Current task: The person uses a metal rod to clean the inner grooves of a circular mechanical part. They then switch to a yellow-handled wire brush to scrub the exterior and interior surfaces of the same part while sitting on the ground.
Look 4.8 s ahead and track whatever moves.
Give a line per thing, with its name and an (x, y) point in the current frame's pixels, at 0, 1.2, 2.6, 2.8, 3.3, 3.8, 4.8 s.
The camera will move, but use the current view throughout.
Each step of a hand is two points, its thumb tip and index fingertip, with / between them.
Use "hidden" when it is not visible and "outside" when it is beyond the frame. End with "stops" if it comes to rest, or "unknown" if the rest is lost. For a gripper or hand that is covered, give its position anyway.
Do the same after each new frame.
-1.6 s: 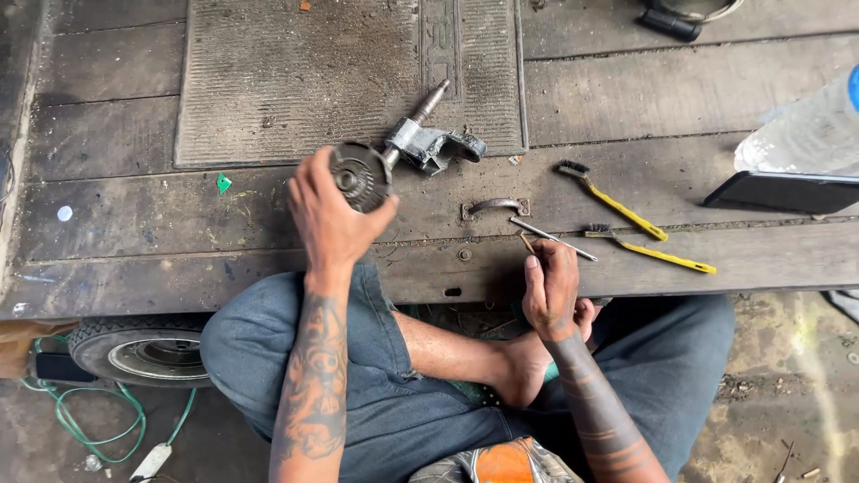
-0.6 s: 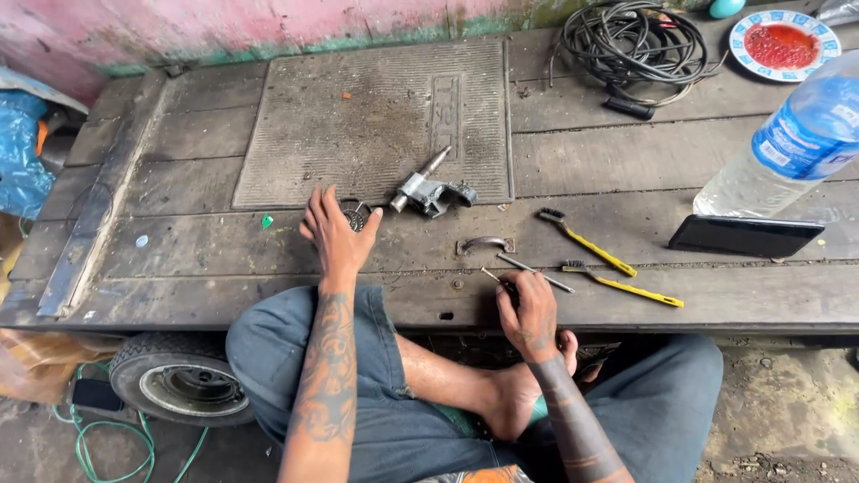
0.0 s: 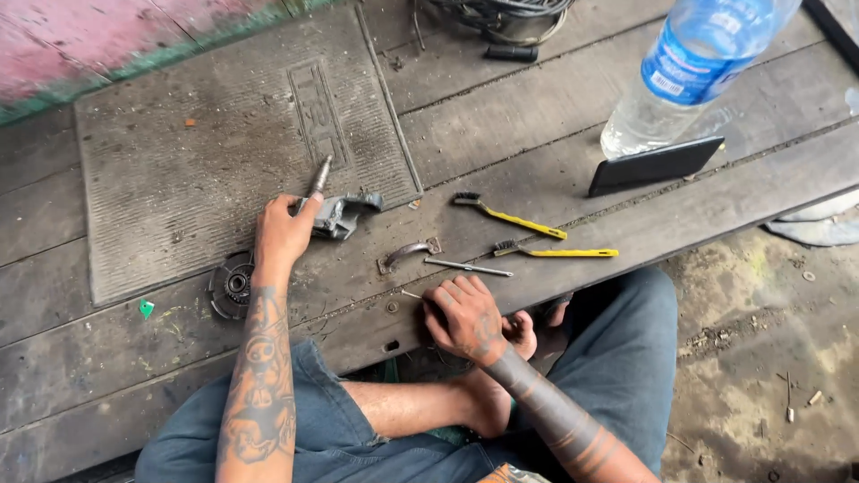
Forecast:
grey metal bracket with shaft: (330, 211) (330, 294) (370, 311) (372, 309) (370, 308) (357, 295) (354, 194)
yellow-handled wire brush: (510, 217) (510, 217) (476, 229) (430, 305) (403, 322) (414, 312) (461, 297)
thin brownish metal rod: (413, 295) (417, 298) (447, 212) stops
left hand: (323, 197)/(304, 206) (332, 322)/(311, 297) (357, 327)/(361, 296) (358, 325)/(361, 294) (360, 323)/(360, 297) (351, 308)/(350, 290) (328, 180)/(333, 189)
right hand: (424, 304)/(427, 299) (426, 307)/(429, 304) (492, 240)/(484, 230) (442, 318)/(432, 291) (425, 334)/(407, 317) (432, 320)/(417, 310) (481, 306)/(471, 294)

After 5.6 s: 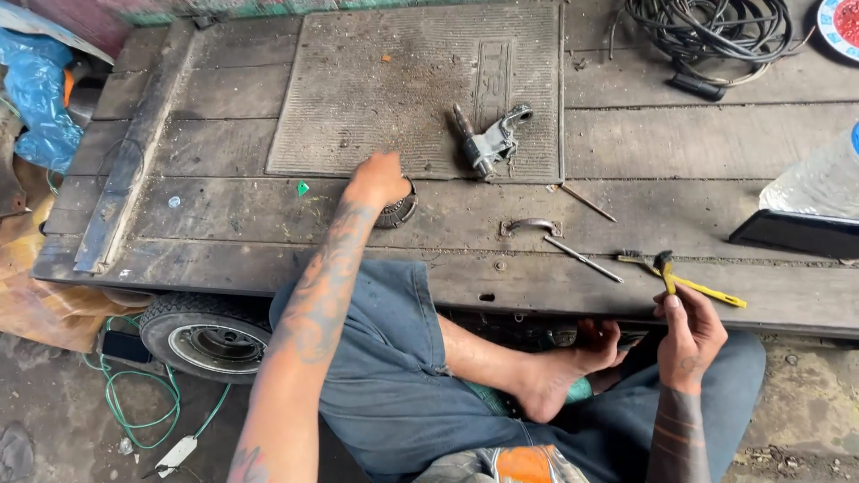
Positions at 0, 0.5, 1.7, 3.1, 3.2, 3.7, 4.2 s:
gear hub with rusty flange: (395, 193) (400, 191) (472, 200) (458, 244) stops
yellow-handled wire brush: (668, 279) (661, 283) (654, 280) outside outside outside outside
left hand: (393, 184)/(394, 172) (397, 203)/(390, 186) (473, 216)/(473, 184) outside outside outside outside
right hand: (672, 296)/(673, 284) (664, 298)/(664, 286) (658, 295)/(657, 284) outside outside outside outside

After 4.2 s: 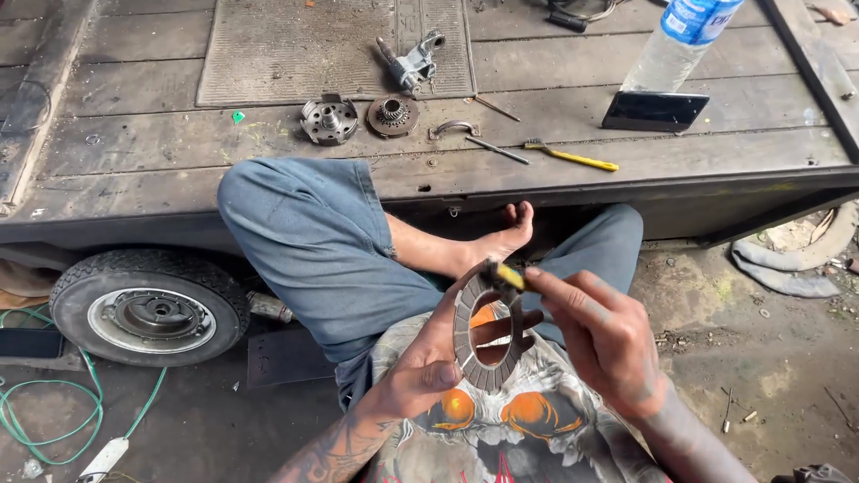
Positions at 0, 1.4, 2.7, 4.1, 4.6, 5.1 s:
ring-shaped grooved clutch plate: (487, 327) (527, 360) (516, 372) (509, 311) (480, 285) (469, 279)
yellow-handled wire brush: (518, 280) (571, 304) (535, 328) (531, 300) (532, 337) (519, 361)
left hand: (457, 370)/(492, 265) (473, 334)/(566, 325) (496, 310)/(565, 380) (476, 315)/(526, 252) (470, 337)/(456, 238) (456, 329)/(440, 228)
right hand: (552, 301)/(532, 272) (585, 304)/(563, 297) (539, 345)/(516, 333) (558, 294)/(535, 283) (559, 328)/(532, 320) (543, 355)/(509, 350)

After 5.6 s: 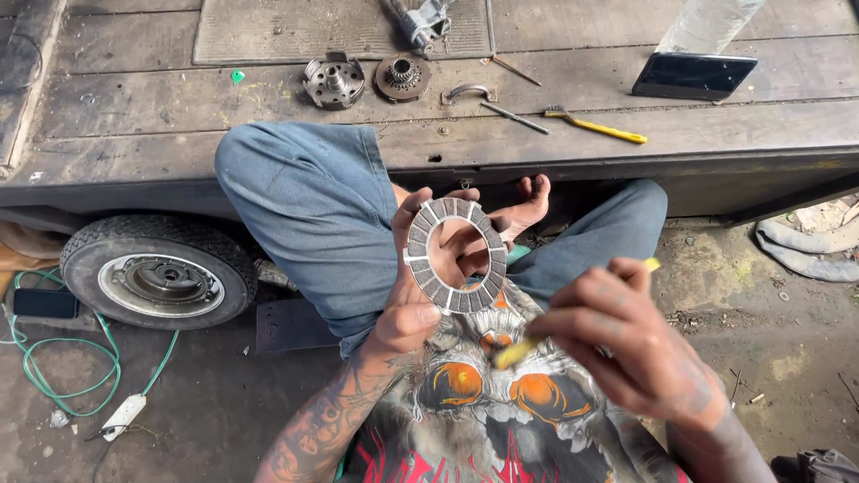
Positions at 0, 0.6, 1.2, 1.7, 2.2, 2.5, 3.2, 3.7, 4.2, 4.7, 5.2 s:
ring-shaped grooved clutch plate: (456, 255) (463, 250) (443, 258) (457, 261) (469, 264) (481, 270) (495, 284) (516, 296) (515, 317) (509, 331) (503, 353)
yellow-handled wire brush: (534, 342) (519, 302) (507, 294) (574, 236) (548, 288) (549, 278) (589, 276) (639, 251) (577, 304) (604, 260) (548, 325)
left hand: (442, 309)/(424, 194) (440, 297)/(438, 185) (433, 280)/(402, 211) (435, 265)/(437, 200) (446, 266)/(449, 205) (464, 286)/(461, 226) (480, 279)/(499, 234) (505, 286)/(528, 249) (508, 291)/(539, 273) (505, 299)/(537, 297) (492, 286)/(539, 325)
right hand: (556, 339)/(528, 329) (545, 320)/(524, 294) (533, 307)/(507, 287) (582, 246)/(574, 231) (559, 301)/(548, 295) (578, 269)/(563, 268) (607, 278)/(583, 273) (652, 251)/(627, 250) (597, 308)/(571, 299) (615, 255)/(597, 258) (570, 333)/(542, 326)

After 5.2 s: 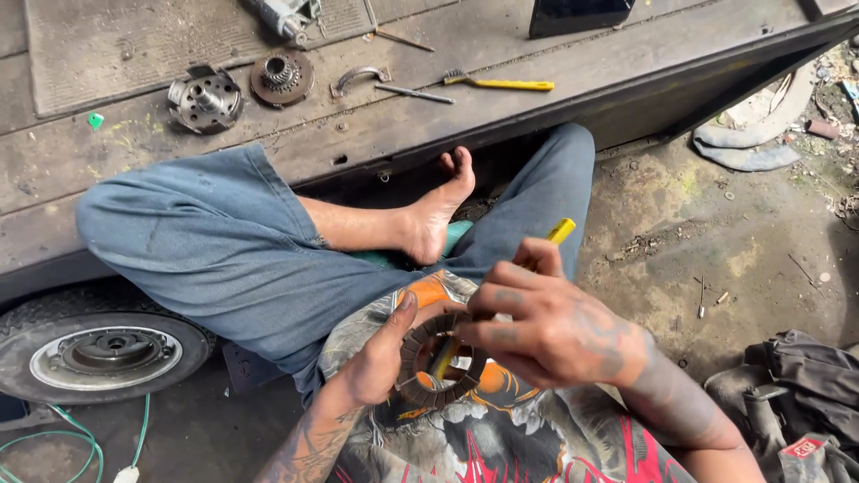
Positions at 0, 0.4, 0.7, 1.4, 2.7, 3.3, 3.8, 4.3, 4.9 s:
ring-shaped grooved clutch plate: (440, 360) (442, 357) (444, 357) (430, 347) (418, 331) (405, 325) (395, 317) (333, 316) (348, 324)
yellow-handled wire brush: (459, 337) (468, 280) (452, 292) (432, 310) (400, 329) (392, 373) (406, 327) (415, 308) (415, 339)
left hand: (411, 294)/(474, 318) (408, 285)/(480, 302) (408, 282)/(488, 311) (380, 276)/(461, 292) (346, 262)/(444, 272) (341, 266)/(446, 275) (312, 268)/(419, 263) (294, 332)/(310, 274) (308, 341)/(326, 282)
right hand: (479, 343)/(456, 336) (481, 278)/(495, 287) (464, 292)/(458, 288) (451, 312)/(443, 303) (420, 327)/(404, 316) (413, 375)/(389, 362) (427, 322)/(413, 313) (435, 309)/(418, 304) (439, 341)/(419, 335)

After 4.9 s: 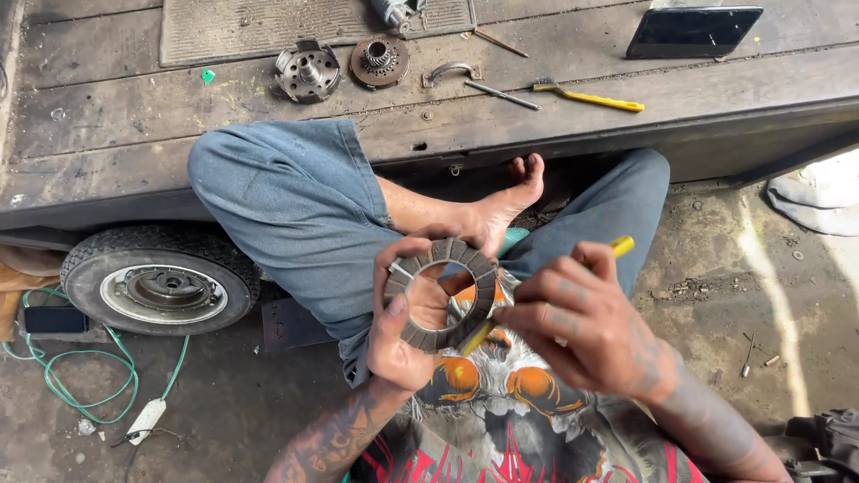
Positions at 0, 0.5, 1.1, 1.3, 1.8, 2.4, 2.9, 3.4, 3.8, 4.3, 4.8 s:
ring-shaped grooved clutch plate: (440, 294) (425, 307) (433, 309) (428, 312) (429, 317) (440, 302) (469, 291) (468, 281) (486, 268) stops
yellow-handled wire brush: (494, 322) (562, 235) (509, 307) (546, 271) (515, 298) (526, 291) (573, 247) (566, 252) (539, 265) (535, 271) (537, 294)
left hand: (403, 301)/(424, 251) (398, 323)/(415, 272) (407, 326)/(427, 274) (404, 329)/(418, 277) (411, 342)/(414, 288) (424, 334)/(417, 281) (467, 317)/(436, 269) (464, 307)/(434, 253) (473, 286)/(466, 239) (475, 267)/(482, 233) (472, 259)/(492, 239)
right hand: (519, 327)/(497, 320) (574, 241)/(567, 236) (529, 311)/(521, 309) (564, 277)/(556, 274) (536, 306)/(519, 297) (545, 296)/(523, 288) (590, 250)/(573, 247) (590, 254)/(561, 254) (562, 267)/(538, 265) (550, 273)/(538, 271) (554, 292)/(543, 289)

